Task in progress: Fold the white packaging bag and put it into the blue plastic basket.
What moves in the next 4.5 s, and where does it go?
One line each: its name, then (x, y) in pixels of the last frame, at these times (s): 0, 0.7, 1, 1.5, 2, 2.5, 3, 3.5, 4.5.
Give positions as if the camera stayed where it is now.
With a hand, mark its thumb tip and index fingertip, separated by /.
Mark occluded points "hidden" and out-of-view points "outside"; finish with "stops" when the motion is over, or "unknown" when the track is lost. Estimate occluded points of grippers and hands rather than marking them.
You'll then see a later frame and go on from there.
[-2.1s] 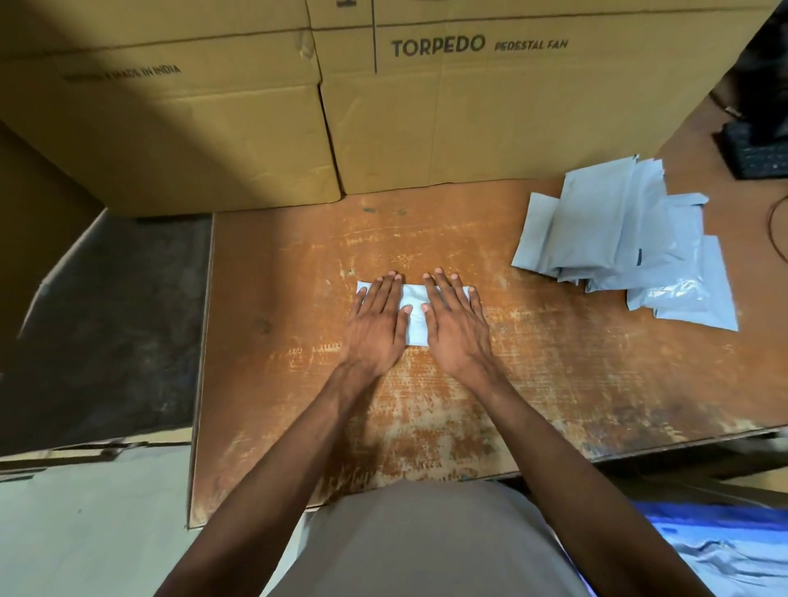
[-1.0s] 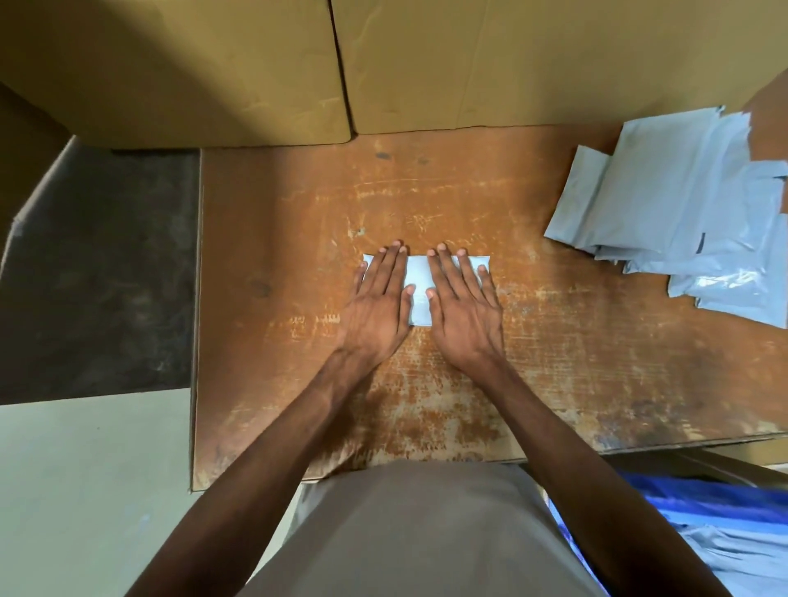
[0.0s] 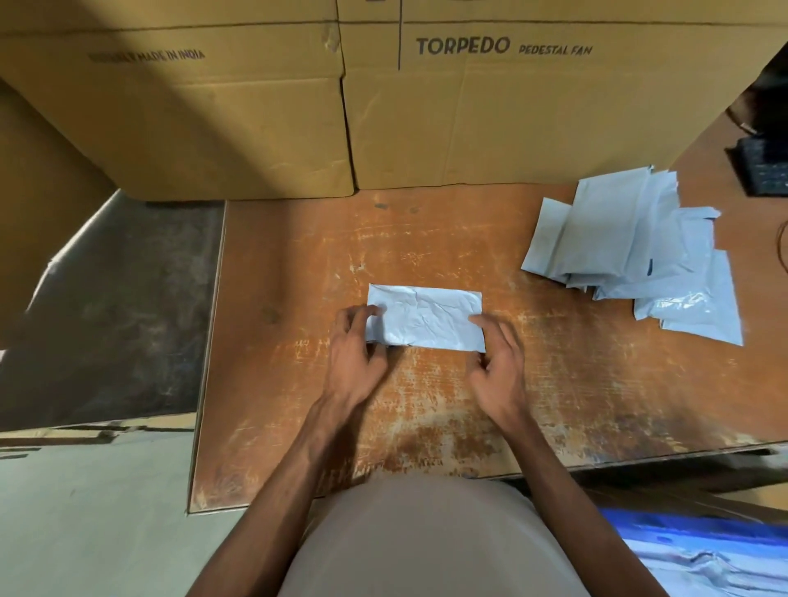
white packaging bag: (424, 318) (415, 336) (416, 335) (415, 334) (415, 336) (421, 339) (421, 337) (418, 343) (414, 347)
left hand: (377, 348)/(381, 310) (370, 312)/(361, 295) (402, 324)/(395, 291) (400, 328)/(390, 295) (401, 328)/(394, 293) (412, 339)/(397, 301) (413, 338)/(398, 299) (403, 349)/(397, 308) (392, 360)/(387, 313)
right hand: (479, 356)/(471, 317) (465, 326)/(472, 297) (431, 326)/(436, 298) (429, 329)/(433, 296) (428, 329)/(432, 295) (443, 339)/(451, 304) (442, 336)/(451, 301) (442, 351)/(455, 309) (441, 359)/(438, 320)

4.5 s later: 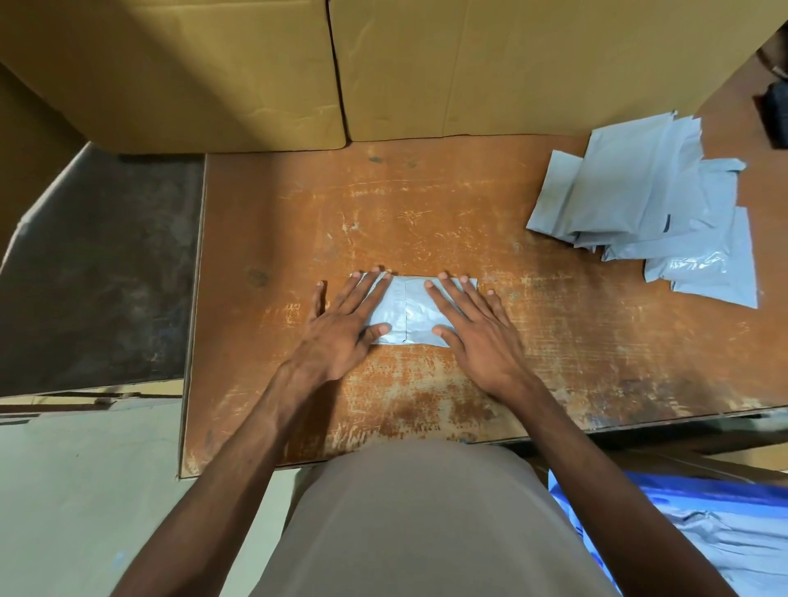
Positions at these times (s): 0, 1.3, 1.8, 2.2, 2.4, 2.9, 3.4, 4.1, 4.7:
white packaging bag: (411, 310) (411, 310) (442, 321) (594, 364) (691, 451) outside outside (620, 547) (634, 564)
left hand: (388, 324)/(383, 274) (406, 318)/(400, 263) (437, 310)/(437, 286) (572, 362)/(574, 351) (668, 458)/(674, 443) outside (724, 579)/outside (683, 549)/(680, 568) (675, 558)/(699, 578)
right hand: (440, 323)/(436, 282) (424, 312)/(430, 272) (478, 314)/(501, 273) (610, 375)/(712, 368) (689, 480)/(725, 475) outside outside (631, 562)/(634, 570) outside

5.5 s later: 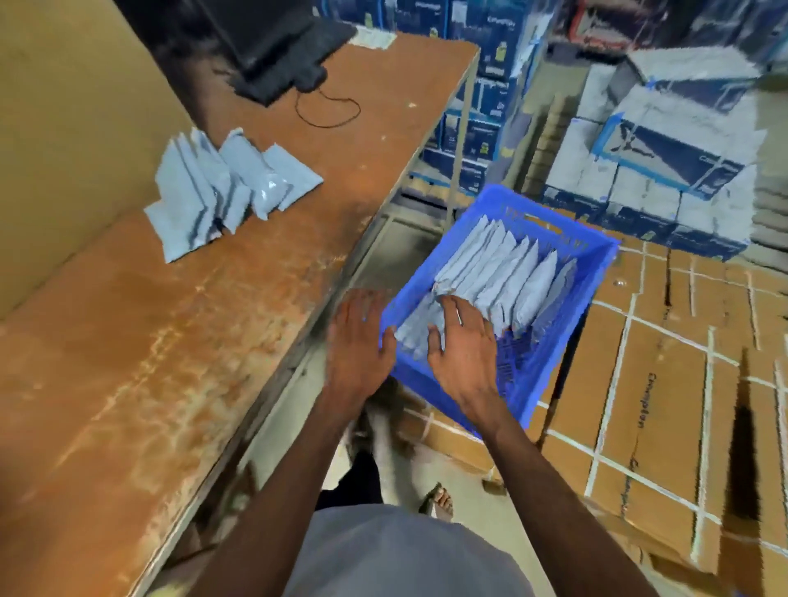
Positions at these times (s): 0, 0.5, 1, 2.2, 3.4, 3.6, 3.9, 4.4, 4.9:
white packaging bag: (165, 231) (165, 231) (165, 231) (127, 273) (64, 338) (51, 353) (91, 355) (139, 365) (142, 367)
left hand: (387, 332)/(380, 296) (213, 338)/(191, 300) (170, 324)/(151, 293) (107, 290)/(98, 298) (65, 370)/(48, 372) (76, 361)/(50, 363) outside (107, 378)/(93, 371) (109, 369)/(97, 361)
right hand: (436, 328)/(443, 304) (261, 312)/(261, 279) (201, 301)/(202, 275) (152, 301)/(143, 273) (86, 317)/(88, 292) (77, 357)/(71, 338) (102, 343)/(95, 330) (132, 339)/(122, 326) (124, 352)/(120, 340)

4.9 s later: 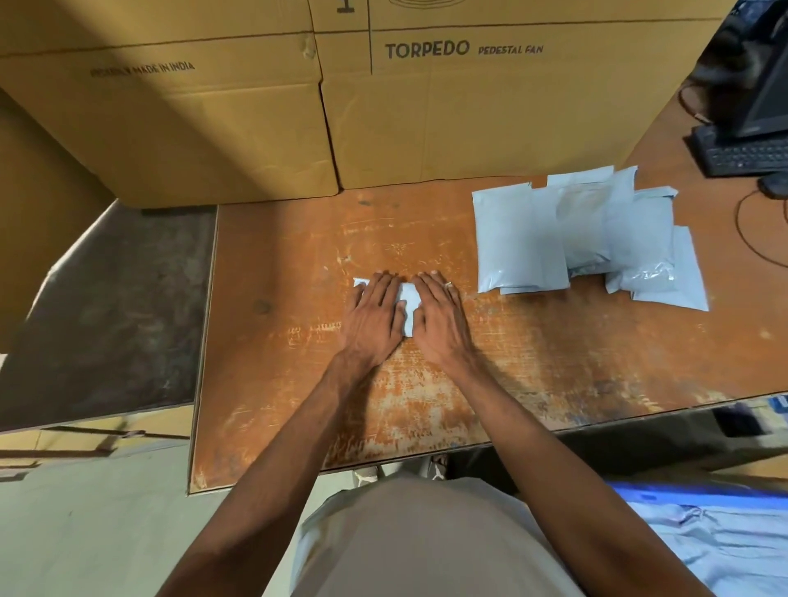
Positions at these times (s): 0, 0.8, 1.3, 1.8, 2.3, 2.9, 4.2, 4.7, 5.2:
white packaging bag: (408, 309) (402, 294) (400, 293) (402, 307) (402, 307) (401, 295) (399, 289) (393, 316) (394, 310)
left hand: (400, 301)/(394, 281) (395, 297)/(392, 272) (395, 298)/(392, 272) (396, 299)/(394, 277) (388, 302)/(384, 276) (389, 300)/(383, 271) (362, 307)/(373, 284) (367, 327)/(368, 300) (384, 317)/(378, 289)
right hand: (420, 302)/(419, 282) (415, 292)/(418, 271) (412, 292)/(417, 272) (414, 294)/(415, 275) (421, 301)/(423, 277) (420, 300)/(422, 273) (430, 298)/(420, 278) (433, 322)/(428, 301) (414, 315)/(418, 289)

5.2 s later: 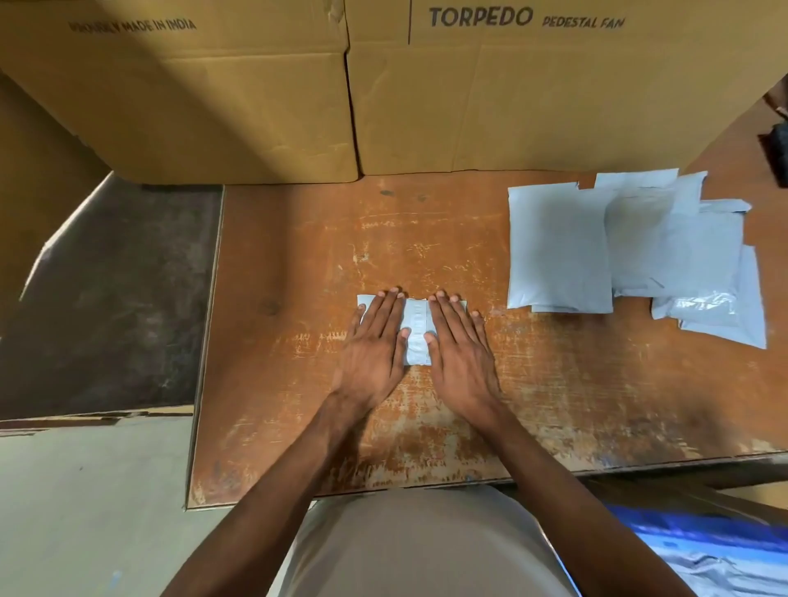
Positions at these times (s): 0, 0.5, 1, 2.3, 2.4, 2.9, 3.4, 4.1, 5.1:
white packaging bag: (415, 330) (415, 327) (415, 339) (407, 326) (407, 325) (406, 315) (410, 326) (437, 341) outside
left hand: (401, 331)/(396, 297) (402, 329)/(397, 296) (397, 330)/(393, 295) (388, 316)/(381, 285) (389, 316)/(381, 284) (387, 313)/(379, 281) (389, 317)/(379, 293) (422, 323)/(415, 326) outside
right hand: (435, 332)/(440, 300) (434, 331)/(438, 299) (441, 336)/(433, 299) (434, 322)/(432, 290) (433, 322)/(431, 290) (431, 320)/(429, 287) (433, 321)/(438, 289) (468, 365)/(490, 347) outside

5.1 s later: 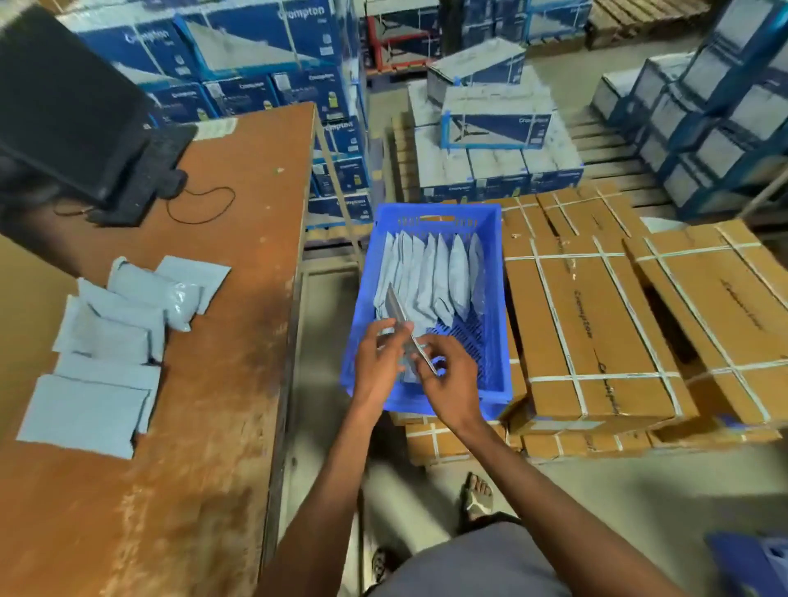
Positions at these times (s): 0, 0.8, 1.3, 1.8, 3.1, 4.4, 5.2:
white packaging bag: (409, 330) (418, 341) (417, 349) (420, 351) (384, 363) hidden hidden
white packaging bag: (84, 416) (84, 416) (84, 416) (84, 416) (84, 416) (78, 419) (110, 574)
left hand: (407, 328)/(400, 324) (406, 349)/(406, 346) (412, 353)/(411, 343) (418, 355)/(418, 327) (266, 480)/(237, 460) (126, 442)/(101, 439) (67, 581)/(38, 577)
right hand: (416, 355)/(419, 344) (437, 362)/(428, 356) (435, 373)/(431, 358) (439, 367)/(433, 357) (314, 441)/(300, 417) (166, 413)/(136, 418) (125, 504)/(87, 522)

